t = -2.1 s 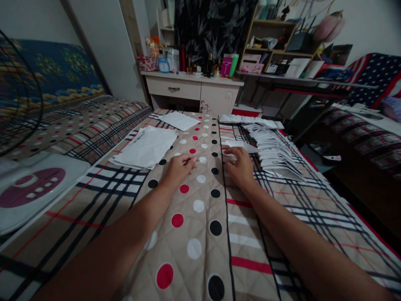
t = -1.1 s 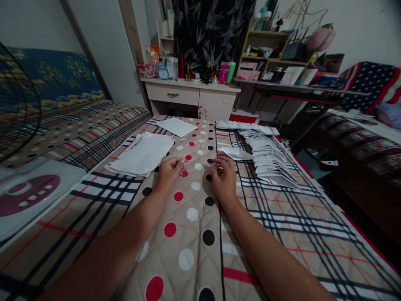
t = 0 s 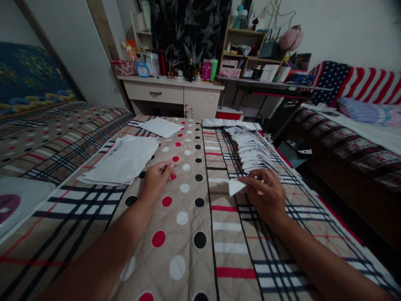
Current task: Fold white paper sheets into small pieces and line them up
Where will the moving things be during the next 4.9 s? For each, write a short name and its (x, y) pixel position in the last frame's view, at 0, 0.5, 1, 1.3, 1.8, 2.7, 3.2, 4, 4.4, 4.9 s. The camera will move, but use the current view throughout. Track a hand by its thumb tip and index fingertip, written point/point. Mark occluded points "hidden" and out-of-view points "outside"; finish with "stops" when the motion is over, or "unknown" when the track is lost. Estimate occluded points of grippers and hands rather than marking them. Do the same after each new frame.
small folded white paper piece: (237, 186) (261, 174) (264, 175) stops
creased white paper sheet: (124, 159) (124, 159) (124, 159) (124, 159) (124, 159) (124, 159) (125, 158) (183, 167) (184, 171) (187, 182)
left hand: (175, 165)/(176, 166) (176, 165)/(177, 166) (174, 166)/(177, 168) (174, 166)/(177, 167) (176, 166)/(178, 167) (155, 166)/(159, 164) (133, 183)/(130, 179) (195, 197)/(194, 201) (196, 202)/(197, 205) (179, 176)/(184, 174)
right hand: (246, 180)/(237, 177) (270, 171)/(268, 170) (261, 174)/(265, 163) (237, 196)/(231, 190) (220, 202)/(215, 198) (197, 177)/(202, 183) (196, 178)/(202, 184) (203, 179)/(205, 159) (207, 175)/(212, 155) (204, 180)/(197, 176)

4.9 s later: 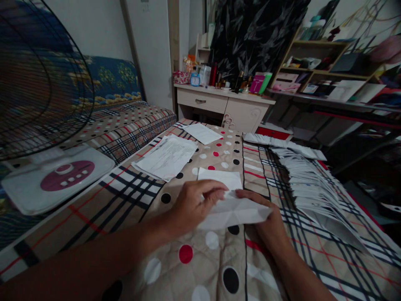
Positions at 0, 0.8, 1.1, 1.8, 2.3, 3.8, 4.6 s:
creased white paper sheet: (226, 201) (228, 189) (221, 187) (225, 204) (227, 208) (228, 183) (226, 185)
left hand: (223, 193)/(227, 191) (211, 199)/(209, 199) (206, 194)/(203, 182) (215, 196)/(212, 190) (212, 181)/(202, 196) (218, 204)/(224, 200) (208, 197)/(214, 199)
right hand: (243, 203)/(235, 197) (246, 194)/(243, 192) (242, 190)/(249, 180) (242, 194)/(243, 192) (249, 189)/(248, 200) (233, 197)/(233, 199) (251, 197)/(241, 185)

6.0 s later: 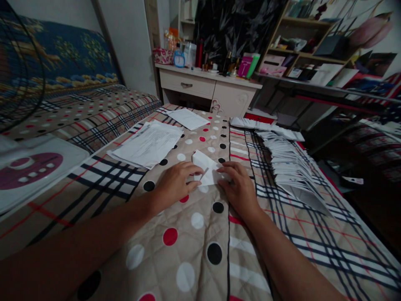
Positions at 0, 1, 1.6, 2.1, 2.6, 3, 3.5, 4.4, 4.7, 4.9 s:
creased white paper sheet: (207, 169) (208, 168) (210, 170) (213, 181) (213, 181) (212, 182) (214, 184) (210, 184) (213, 176) (216, 162)
left hand: (199, 182)/(203, 176) (203, 178)/(203, 177) (206, 171)/(204, 147) (203, 177)/(204, 168) (209, 190)/(212, 167) (210, 190)/(216, 167) (213, 189)/(207, 185) (199, 182)/(195, 178) (204, 170)/(199, 167) (201, 158)/(200, 159)
right hand: (221, 179)/(217, 172) (219, 175)/(222, 167) (220, 177)/(227, 162) (228, 172)/(230, 163) (216, 182)/(221, 167) (218, 182)/(222, 173) (221, 179)/(224, 183) (224, 189)/(224, 182) (226, 180)/(233, 180) (238, 169)/(242, 171)

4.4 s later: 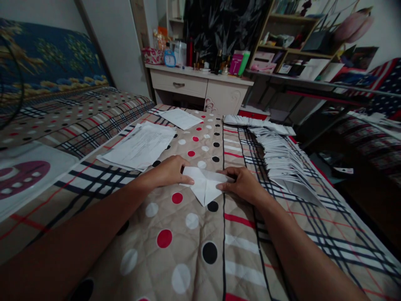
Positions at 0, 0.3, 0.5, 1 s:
creased white paper sheet: (205, 183) (207, 175) (209, 161) (209, 175)
left hand: (193, 182)/(189, 178) (197, 169)/(192, 166) (193, 157)/(192, 159) (188, 173)/(195, 176)
right hand: (218, 187)/(219, 180) (220, 178)/(226, 178) (231, 167)/(234, 168) (229, 186)/(223, 181)

